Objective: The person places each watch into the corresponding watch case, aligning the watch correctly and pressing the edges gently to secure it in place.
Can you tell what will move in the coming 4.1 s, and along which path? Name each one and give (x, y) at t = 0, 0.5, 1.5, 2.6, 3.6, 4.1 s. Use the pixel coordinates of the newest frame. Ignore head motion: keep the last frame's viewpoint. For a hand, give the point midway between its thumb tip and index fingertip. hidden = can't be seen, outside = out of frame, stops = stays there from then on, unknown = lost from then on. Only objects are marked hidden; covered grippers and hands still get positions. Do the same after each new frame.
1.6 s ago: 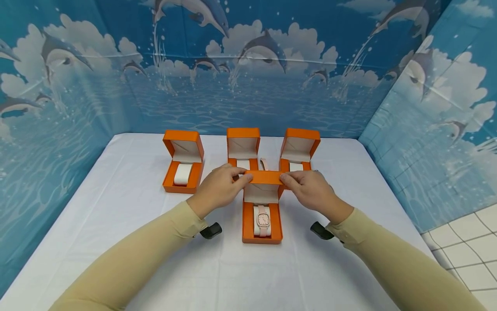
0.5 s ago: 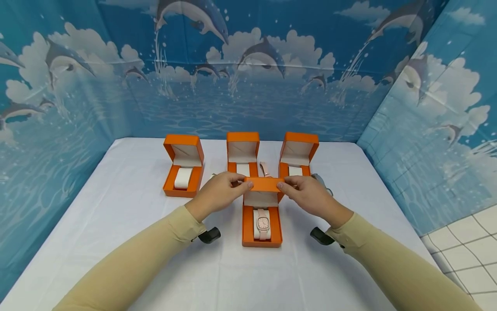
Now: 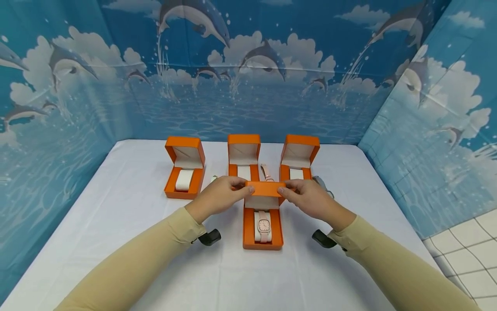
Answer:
left hand: (261, 187) (260, 188) (261, 193) (261, 204) (260, 211) (259, 222)
right hand: (288, 188) (286, 191) (286, 196) (287, 206) (286, 214) (285, 224)

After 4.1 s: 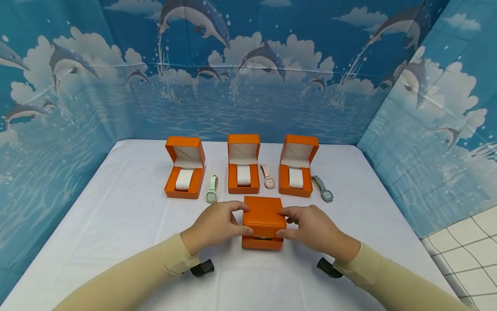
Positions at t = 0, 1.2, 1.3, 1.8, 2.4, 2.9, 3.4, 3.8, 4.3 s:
left hand: (259, 221) (258, 230) (258, 230) (258, 229) (256, 229) (239, 211) (200, 181) (189, 173) (188, 175)
right hand: (284, 223) (285, 233) (285, 232) (285, 231) (286, 230) (284, 216) (249, 193) (223, 184) (220, 189)

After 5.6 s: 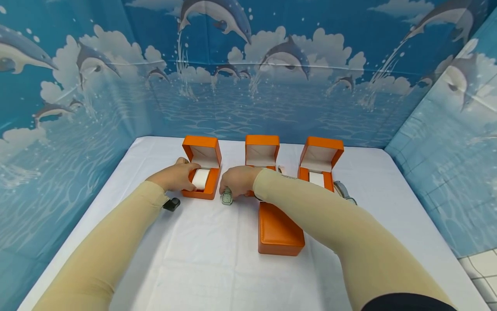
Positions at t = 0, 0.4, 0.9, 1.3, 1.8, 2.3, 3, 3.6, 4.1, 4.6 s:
light green wristwatch: (227, 197) (227, 197) (228, 197) (228, 198) (227, 197) (228, 198) (226, 192) (231, 180) (235, 178) (237, 178)
white watch cushion: (200, 179) (200, 179) (201, 179) (201, 178) (201, 177) (200, 176) (199, 175) (208, 169) (222, 167) (228, 169)
left hand: (207, 178) (207, 178) (207, 179) (208, 178) (207, 178) (206, 177) (205, 175) (214, 169) (228, 168) (234, 169)
right hand: (234, 197) (233, 197) (234, 196) (233, 197) (232, 198) (233, 195) (232, 190) (238, 178) (244, 176) (247, 177)

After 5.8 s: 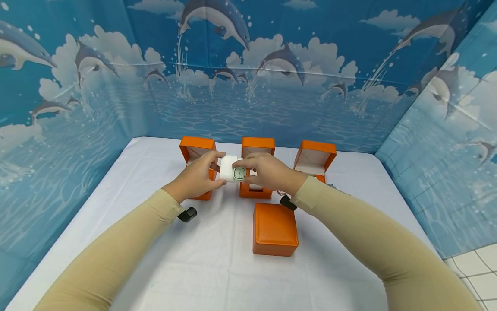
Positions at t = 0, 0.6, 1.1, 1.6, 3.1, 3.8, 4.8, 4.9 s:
right hand: (245, 176) (246, 169) (245, 169) (246, 166) stops

